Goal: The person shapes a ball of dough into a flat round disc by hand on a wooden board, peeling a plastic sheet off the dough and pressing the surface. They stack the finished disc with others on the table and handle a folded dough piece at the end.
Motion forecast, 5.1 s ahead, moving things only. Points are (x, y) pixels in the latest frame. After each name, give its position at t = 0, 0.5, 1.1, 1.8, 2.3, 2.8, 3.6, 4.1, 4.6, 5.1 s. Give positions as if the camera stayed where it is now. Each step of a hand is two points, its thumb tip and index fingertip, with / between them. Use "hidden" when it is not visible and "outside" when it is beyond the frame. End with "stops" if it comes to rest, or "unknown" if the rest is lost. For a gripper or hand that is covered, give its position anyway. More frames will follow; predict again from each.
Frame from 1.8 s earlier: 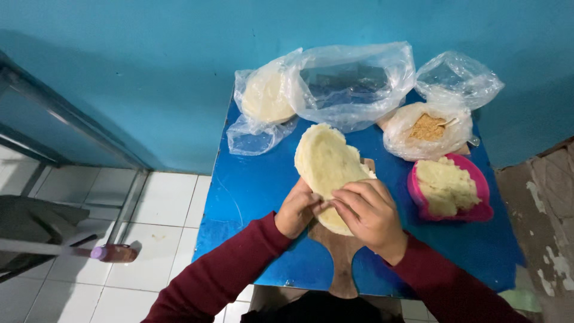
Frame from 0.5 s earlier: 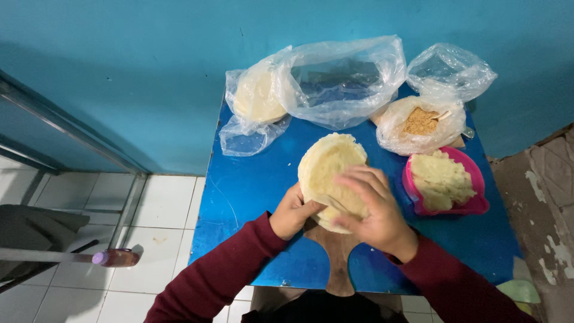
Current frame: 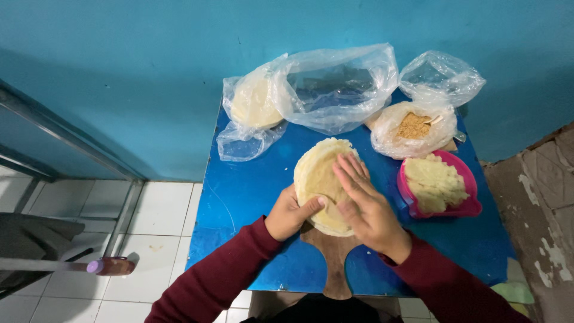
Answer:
stack of round pale dough wrappers: (325, 178) (324, 182) (322, 185) (282, 146) (284, 147) (285, 149) (290, 151) (315, 165) (323, 169) (329, 171)
thin round dough wrapper: (329, 173) (330, 171) (376, 165) (337, 171) (337, 196) (333, 197) (333, 197) (334, 203) stops
left hand: (323, 202)/(329, 182) (321, 197)/(329, 181) (303, 186)/(316, 170) (264, 157)/(273, 144) (265, 159)/(274, 144) (268, 159)/(278, 143) (272, 162)/(284, 145) (307, 192)/(314, 156) (318, 203)/(323, 170) (322, 203)/(331, 180)
right hand: (337, 205)/(339, 164) (337, 195)/(325, 169) (404, 139)/(376, 137) (353, 190)/(342, 167) (327, 214)/(314, 191) (328, 217)/(329, 193) (361, 224)/(359, 215) (341, 204)/(342, 197) (333, 205)/(332, 197) (337, 204)/(337, 200)

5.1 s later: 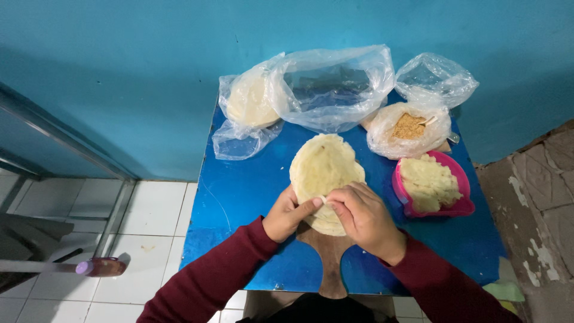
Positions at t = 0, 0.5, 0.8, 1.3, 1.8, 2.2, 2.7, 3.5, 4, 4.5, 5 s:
stack of round pale dough wrappers: (325, 170) (321, 176) (314, 178) (311, 169) (278, 150) (276, 148) (278, 149) (313, 164) (326, 185) (324, 193) (314, 181)
thin round dough wrapper: (326, 168) (327, 170) (344, 175) (360, 167) (397, 146) (333, 193) (332, 193) hidden hidden hidden hidden
thin round dough wrapper: hidden hidden hidden hidden hidden hidden hidden (314, 164) (332, 174) (339, 183) (354, 178)
left hand: (317, 202)/(326, 180) (318, 198)/(328, 180) (304, 184)/(317, 169) (290, 171)/(305, 155) (253, 152)/(268, 137) (251, 151)/(266, 138) (254, 153)/(271, 140) (312, 198)/(317, 166) (321, 207)/(329, 186) (320, 200)/(330, 190) (302, 180)/(312, 166)
right hand: (332, 204)/(332, 199) (322, 201)/(321, 167) (365, 163)/(346, 157) (389, 147)/(359, 145) (421, 141)/(399, 125) (324, 209)/(315, 188) (314, 229)/(309, 190) (330, 200)/(331, 194) (352, 186)/(351, 179) (343, 191)/(341, 182) (372, 159)/(345, 156)

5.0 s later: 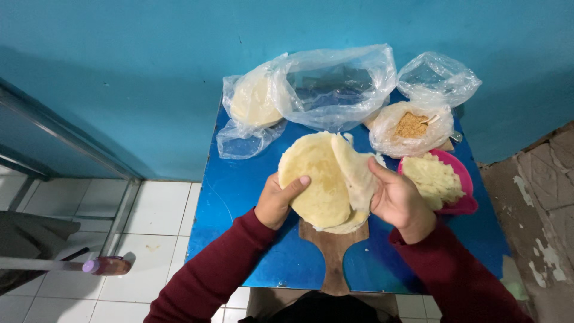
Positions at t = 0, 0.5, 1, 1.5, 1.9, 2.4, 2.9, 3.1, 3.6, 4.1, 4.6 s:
stack of round pale dough wrappers: (317, 179) (272, 145) (276, 147) (276, 147) (276, 147) (278, 147) (281, 148) (286, 148) (312, 161) (314, 161) (317, 165)
thin round dough wrapper: (357, 177) (374, 153) (338, 189) (338, 193) (333, 195) (333, 198) (330, 206) stops
left hand: (305, 179)/(316, 165) (255, 154)/(261, 136) (259, 154)/(265, 137) (255, 153)/(264, 138) (256, 154)/(264, 139) (258, 153)/(266, 138) (262, 154)/(271, 139) (262, 158)/(277, 145) (302, 197)/(315, 157) (315, 195)/(319, 163) (316, 203)/(324, 169)
right hand: (375, 158)/(349, 155) (375, 169)/(368, 163) (332, 218)/(317, 196) (338, 179)/(344, 162) (333, 184)/(338, 183) (339, 172)/(344, 159) (314, 208)/(311, 180) (314, 208)/(311, 180) (325, 205)/(328, 193) (323, 206)/(325, 191) (332, 197)/(335, 193)

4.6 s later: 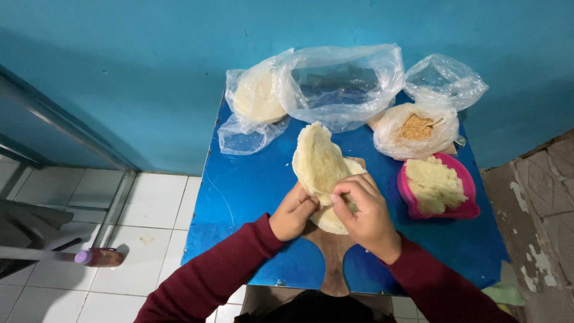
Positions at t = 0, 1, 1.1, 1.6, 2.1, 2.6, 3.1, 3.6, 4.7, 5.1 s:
stack of round pale dough wrappers: (318, 163) (321, 173) (321, 177) (315, 180) (310, 177) (303, 168) (295, 166) (267, 143) (264, 155) (264, 155)
thin torn dough wrapper: (322, 164) (333, 168) (338, 167) (353, 184) (353, 180) (359, 170) (372, 169) (344, 182) (336, 192) (335, 194)
left hand: (316, 202)/(325, 168) (320, 193)/(328, 180) (317, 192)/(325, 175) (301, 177)/(313, 162) (291, 172)/(305, 156) (279, 165)/(294, 150) (265, 156)/(287, 141) (241, 145)/(254, 127) outside outside
right hand: (333, 196)/(336, 192) (340, 194)/(342, 183) (352, 183)/(352, 180) (371, 168)/(345, 163) (377, 165)/(351, 159) (392, 156)/(365, 148) (408, 150)/(382, 140) (337, 201)/(324, 183) (349, 169)/(355, 159) (347, 173)/(351, 170)

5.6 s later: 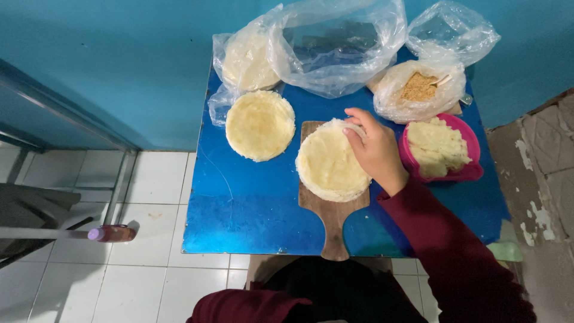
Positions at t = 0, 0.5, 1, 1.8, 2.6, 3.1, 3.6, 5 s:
stack of round pale dough wrappers: (260, 126) (260, 126) (260, 126) (260, 126) (260, 126) (260, 126) (259, 127) (323, 173)
thin torn dough wrapper: (335, 160) (320, 157) (308, 162) (342, 162) (341, 130) stops
left hand: (410, 319)/(414, 311) (442, 322)/(442, 310) (451, 307)/(450, 297) (334, 172)/(332, 149) (325, 171)/(318, 139) (318, 168)/(315, 139) (269, 168)/(270, 138) (296, 186)/(323, 173)
right hand: (347, 129)/(350, 111) (333, 153)/(338, 147) (337, 200)/(338, 187) (345, 137)/(351, 128) (326, 168)/(329, 132) (326, 169)/(334, 132) (327, 174)/(328, 137) (328, 197)/(339, 179)

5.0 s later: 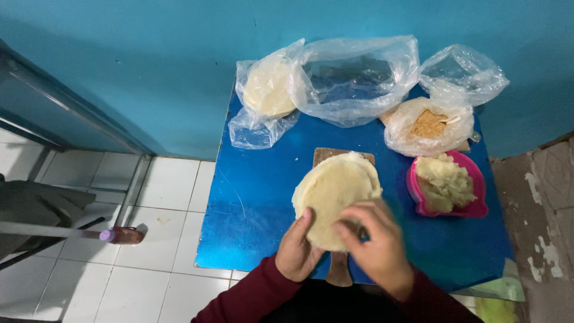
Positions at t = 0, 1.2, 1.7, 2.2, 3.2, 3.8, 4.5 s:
stack of round pale dough wrappers: (334, 201) (326, 193) (318, 189) (321, 189) (288, 208) (255, 210) (246, 205)
round yellowish dough wrapper: hidden hidden hidden (328, 188) (343, 202) (380, 181) (347, 194)
left hand: (306, 209)/(332, 198) (327, 229)/(337, 202) (302, 212)/(324, 194) (320, 226)/(323, 189) (264, 202)/(287, 186) (241, 208)/(229, 191) (357, 233)/(359, 220)
right hand: (336, 223)/(347, 208) (330, 224)/(329, 218) (323, 229)/(324, 220) (331, 220)/(330, 218) (375, 192)/(346, 180) (422, 184)/(397, 158) (399, 208)/(367, 176)

